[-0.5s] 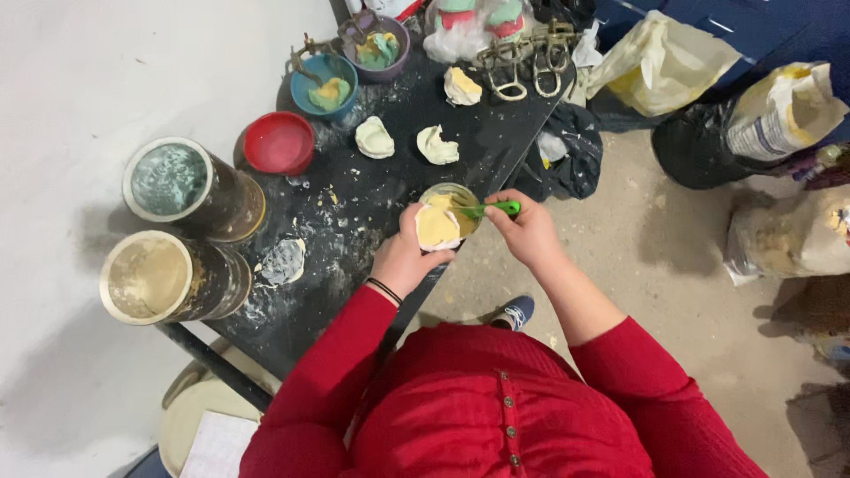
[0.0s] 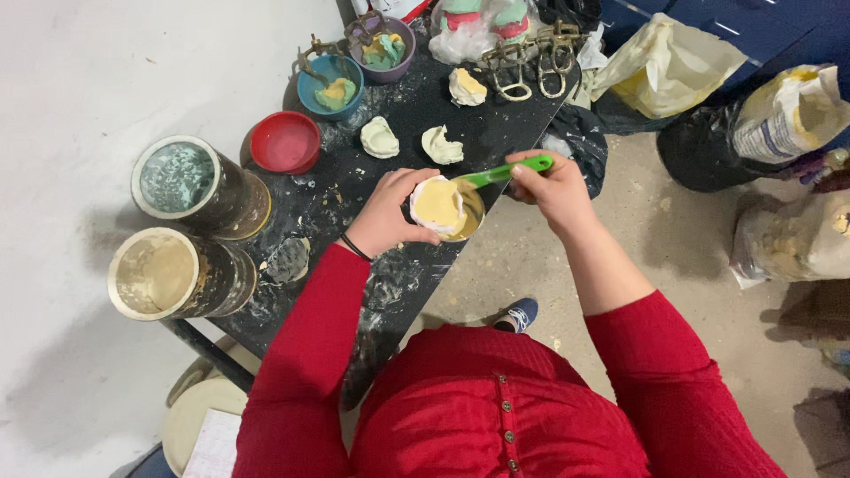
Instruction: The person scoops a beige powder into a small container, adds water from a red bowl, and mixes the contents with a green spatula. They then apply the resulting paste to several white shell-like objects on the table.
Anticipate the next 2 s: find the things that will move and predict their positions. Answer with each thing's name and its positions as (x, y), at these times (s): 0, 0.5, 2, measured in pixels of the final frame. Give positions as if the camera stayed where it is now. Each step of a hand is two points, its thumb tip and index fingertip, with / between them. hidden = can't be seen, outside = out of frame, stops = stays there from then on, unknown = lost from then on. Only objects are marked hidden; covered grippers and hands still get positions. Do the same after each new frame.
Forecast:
green spatula: (499, 173) (505, 173) (492, 226)
white dental mold filled with beige paste: (437, 204) (433, 199) (418, 225)
left hand: (441, 245)/(438, 170) (437, 241)/(438, 168) (439, 235)/(408, 212)
right hand: (510, 170)/(508, 160) (516, 166)/(512, 158) (509, 217)/(501, 216)

